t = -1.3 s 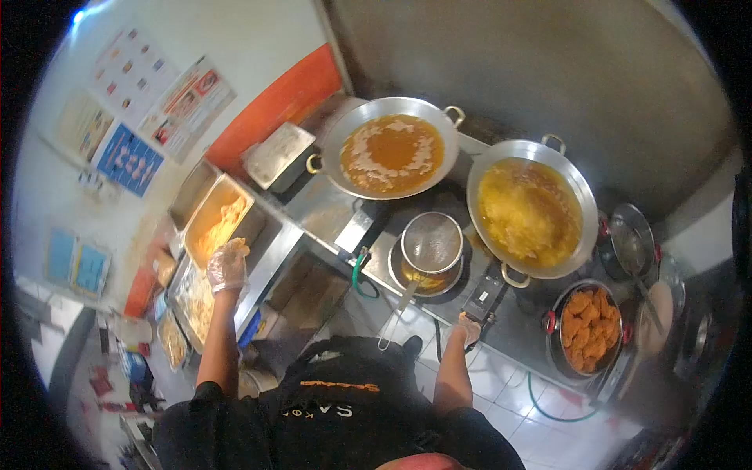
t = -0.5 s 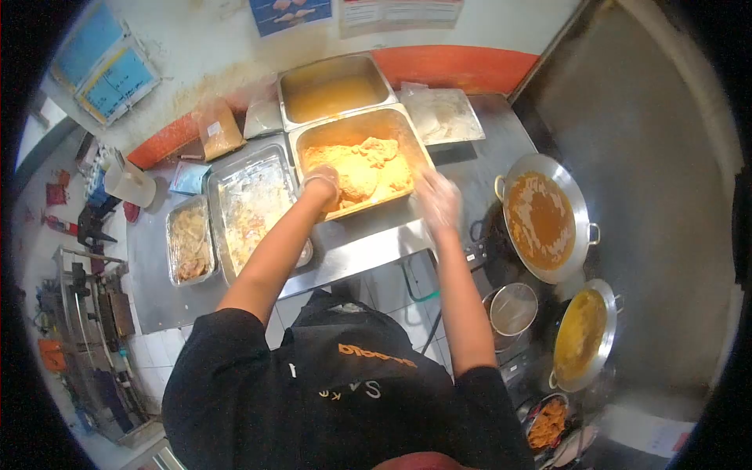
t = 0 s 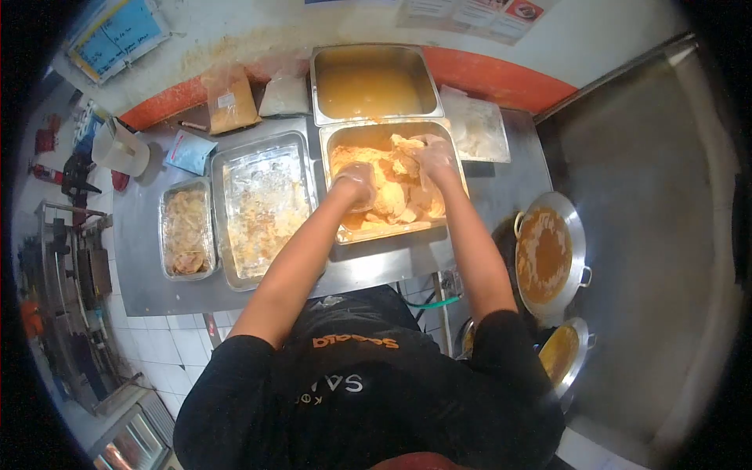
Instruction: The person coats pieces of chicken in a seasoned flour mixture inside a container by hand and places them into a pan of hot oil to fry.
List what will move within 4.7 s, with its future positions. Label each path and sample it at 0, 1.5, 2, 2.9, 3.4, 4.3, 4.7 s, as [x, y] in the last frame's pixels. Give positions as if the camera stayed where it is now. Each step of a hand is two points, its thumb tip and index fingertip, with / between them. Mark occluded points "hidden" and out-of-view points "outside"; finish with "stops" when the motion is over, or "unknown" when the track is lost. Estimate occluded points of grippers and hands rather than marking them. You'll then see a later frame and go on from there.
flour-coated chicken piece: [408, 147] [414, 154] [415, 160] [574, 344] [555, 387] hidden hidden
flour-coated chicken piece: [371, 182] [375, 156] [378, 161] [391, 158] [538, 245] [574, 357] [589, 355]
left hand: [367, 188]/[362, 181] [392, 169]/[389, 168] [386, 193]/[384, 189] [384, 157]/[389, 148] [543, 242]/[544, 229] [579, 354]/[582, 353] [585, 353]/[587, 353]
right hand: [414, 147]/[413, 141] [405, 159]/[404, 164] [403, 178]/[398, 183] [582, 351]/[578, 356] [563, 386]/[560, 393] [502, 464]/[493, 461] [485, 453]/[475, 448]

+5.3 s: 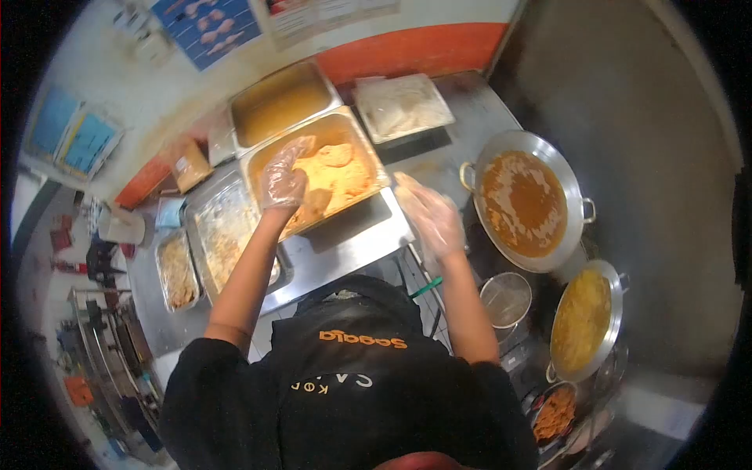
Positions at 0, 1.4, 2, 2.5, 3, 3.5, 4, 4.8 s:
flour-coated chicken piece: hidden hidden hidden [322, 153] [321, 153] [323, 158] [366, 168] [600, 354]
flour-coated chicken piece: hidden hidden hidden [286, 163] [282, 161] [275, 163] [274, 188] [324, 149]
left hand: [303, 173]/[314, 144] [292, 170]/[290, 169] [278, 162]/[275, 164] [295, 161]/[294, 165] [294, 168]/[293, 168] [289, 174]/[289, 174] [270, 183]/[267, 182] [359, 138]/[351, 130]
right hand: [409, 197]/[411, 186] [317, 145]/[324, 148] [322, 146]/[325, 140] [309, 156]/[316, 160] [312, 165]/[319, 167] [309, 169]/[316, 170] [386, 176]/[387, 175] [608, 352]/[609, 360]

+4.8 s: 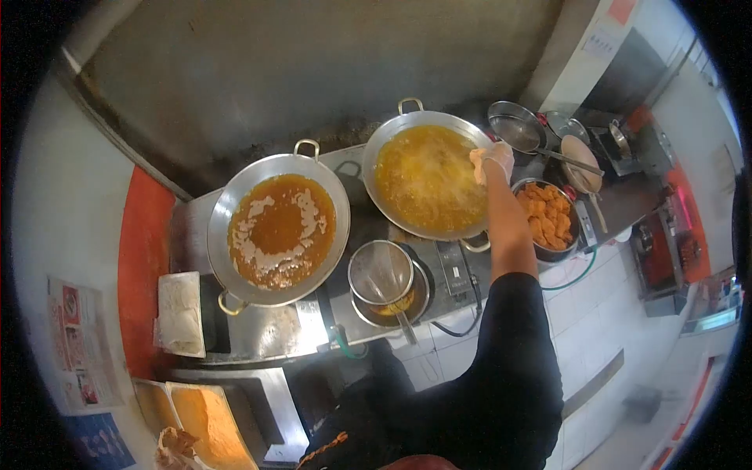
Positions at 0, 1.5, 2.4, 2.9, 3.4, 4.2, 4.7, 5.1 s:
flour-coated chicken piece: [179, 444] [440, 212] hidden hidden hidden hidden hidden hidden
flour-coated chicken piece: hidden hidden hidden hidden [219, 414] [211, 423] [209, 427] [208, 434]
left hand: [172, 419]/[168, 420] [438, 205]/[430, 200] [224, 452]/[225, 449] [223, 432]/[227, 428] [227, 438]/[219, 432] [216, 448]/[211, 444] [212, 448]/[210, 446] [207, 449]/[207, 447]
right hand: [478, 154]/[490, 152] [553, 339]/[546, 338] [210, 421]/[204, 414] [224, 417]/[222, 407] [216, 416]/[212, 405] [204, 424]/[208, 417] [208, 434]/[210, 429] [204, 436]/[207, 432]

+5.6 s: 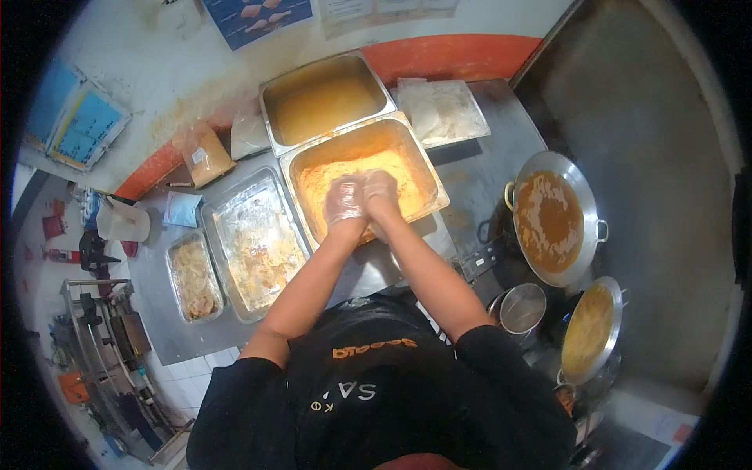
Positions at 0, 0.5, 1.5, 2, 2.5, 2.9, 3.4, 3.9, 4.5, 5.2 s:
flour-coated chicken piece: [375, 177] [564, 247] [586, 365] hidden hidden hidden hidden hidden hidden hidden
flour-coated chicken piece: [348, 181] [293, 188] [591, 188] [637, 320] [602, 322] [625, 344] hidden hidden hidden hidden
left hand: [358, 188]/[355, 182] [297, 177]/[297, 162] [564, 127]/[560, 108] [639, 306]/[641, 302] [608, 323]/[611, 315] [625, 278]/[644, 278] [337, 171]/[345, 149] [381, 210]/[374, 218] [347, 200]/[338, 189] [352, 205]/[343, 196]
right hand: [363, 188]/[368, 183] [567, 264]/[573, 248] [598, 371]/[597, 372] [574, 427]/[571, 427] outside [580, 391]/[587, 386] [462, 197]/[461, 173] [372, 188]/[378, 181] [372, 186]/[382, 168] [378, 186]/[376, 178]

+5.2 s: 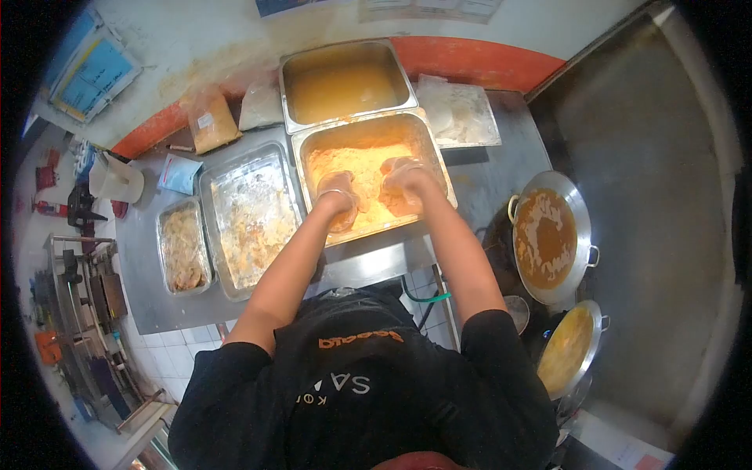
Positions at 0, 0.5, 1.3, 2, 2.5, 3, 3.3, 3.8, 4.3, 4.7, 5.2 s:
flour-coated chicken piece: hidden hidden [403, 176] [388, 171] [387, 171] [468, 198] [597, 306] [585, 332] hidden hidden hidden
flour-coated chicken piece: hidden hidden [345, 170] [348, 163] [357, 165] [307, 170] [287, 143] [344, 117] [636, 254] [619, 344] [586, 346]
left hand: [359, 195]/[350, 183] [375, 192]/[362, 179] [360, 175]/[354, 166] [360, 173]/[357, 170] [364, 179]/[360, 178] [324, 168]/[326, 160] [296, 140]/[297, 130] [367, 104]/[370, 94] [643, 236]/[641, 228] [623, 336]/[625, 331] [594, 343]/[596, 338]
right hand: [388, 180]/[387, 171] [396, 214]/[400, 199] [398, 168]/[407, 171] [372, 167]/[375, 174] [372, 170]/[376, 174] [478, 213]/[474, 211] [596, 315]/[594, 315] [594, 327]/[591, 330] [611, 394]/[610, 392] [514, 469]/[506, 465] outside

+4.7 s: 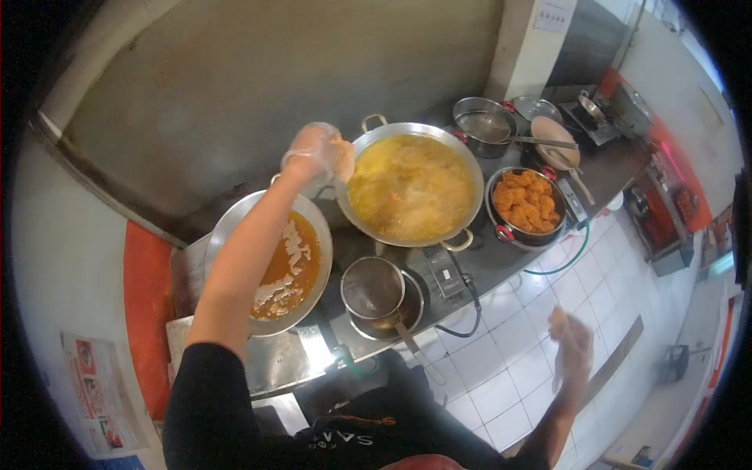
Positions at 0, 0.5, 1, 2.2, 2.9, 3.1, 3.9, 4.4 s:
flour-coated chicken piece: [342, 159] [397, 157] [376, 207] hidden hidden hidden hidden hidden
left hand: [336, 147]/[330, 142] [394, 141]/[388, 138] [280, 192]/[284, 158] outside outside outside outside outside
right hand: [565, 316]/[556, 321] [568, 402]/[560, 406] [494, 305]/[494, 293] outside outside outside outside outside

